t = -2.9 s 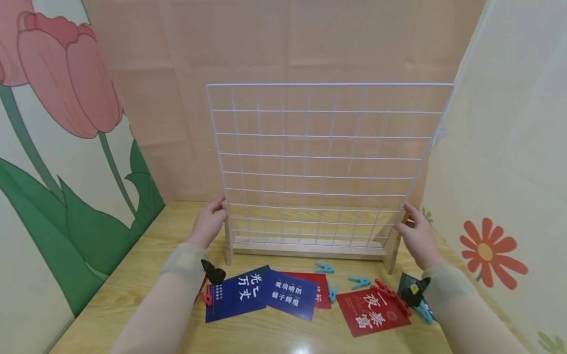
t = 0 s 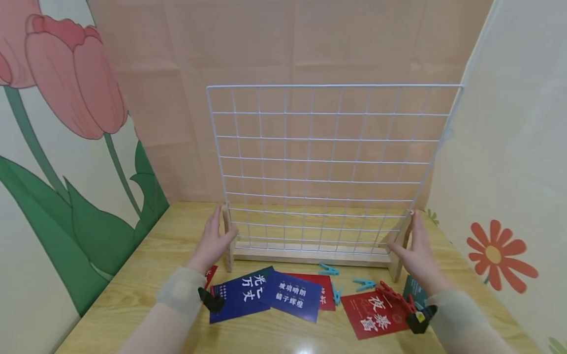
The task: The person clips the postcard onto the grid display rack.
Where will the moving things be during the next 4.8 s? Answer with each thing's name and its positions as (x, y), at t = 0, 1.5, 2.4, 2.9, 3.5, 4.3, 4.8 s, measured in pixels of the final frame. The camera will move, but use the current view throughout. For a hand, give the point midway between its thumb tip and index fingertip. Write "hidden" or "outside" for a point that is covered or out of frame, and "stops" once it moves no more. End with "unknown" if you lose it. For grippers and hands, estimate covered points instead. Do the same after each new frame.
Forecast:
navy postcard reading 光芒万丈: (241, 296) (241, 296) (241, 296) (247, 296) (244, 294) (230, 285) (238, 267)
teal clothespin: (337, 294) (337, 294) (337, 294) (337, 294) (336, 288) (335, 280) (330, 267)
left hand: (238, 216) (271, 270) (270, 277) (267, 282) (263, 278) (245, 260) (239, 243)
right hand: (414, 225) (355, 275) (342, 279) (344, 280) (343, 279) (344, 268) (344, 256)

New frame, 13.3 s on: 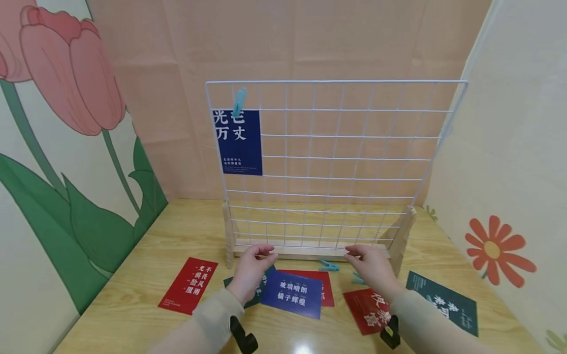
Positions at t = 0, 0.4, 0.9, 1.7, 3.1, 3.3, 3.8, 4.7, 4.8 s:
blue postcard reading 玻璃晴朗 橘子辉煌: (292, 294) (292, 294) (292, 294) (292, 294) (294, 283) (295, 280) (295, 268) (295, 250) (295, 243)
teal clothespin: (359, 280) (359, 280) (359, 280) (358, 272) (360, 273) (356, 268) (347, 255) (336, 232) (334, 229)
left hand: (286, 252) (295, 267) (289, 276) (285, 277) (281, 263) (282, 260) (280, 251) (279, 232) (278, 226)
right hand: (355, 253) (364, 270) (365, 275) (362, 276) (360, 262) (357, 257) (351, 245) (347, 223) (345, 220)

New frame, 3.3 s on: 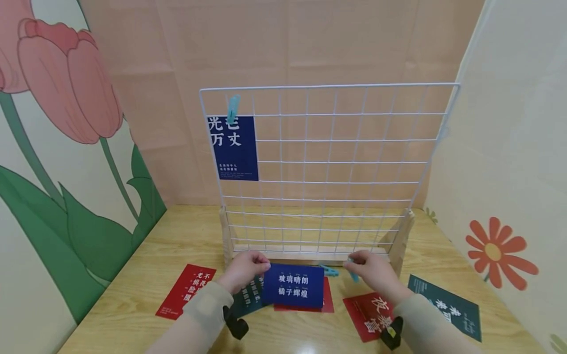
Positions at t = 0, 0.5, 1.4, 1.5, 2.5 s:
blue postcard reading 玻璃晴朗 橘子辉煌: (293, 285) (293, 274) (293, 255) (292, 248) hidden
teal clothespin: (353, 272) (344, 260) (332, 236) (330, 233) hidden
left hand: (280, 265) (278, 256) (276, 237) (275, 231) unknown
right hand: (356, 261) (349, 249) (344, 227) (342, 224) unknown

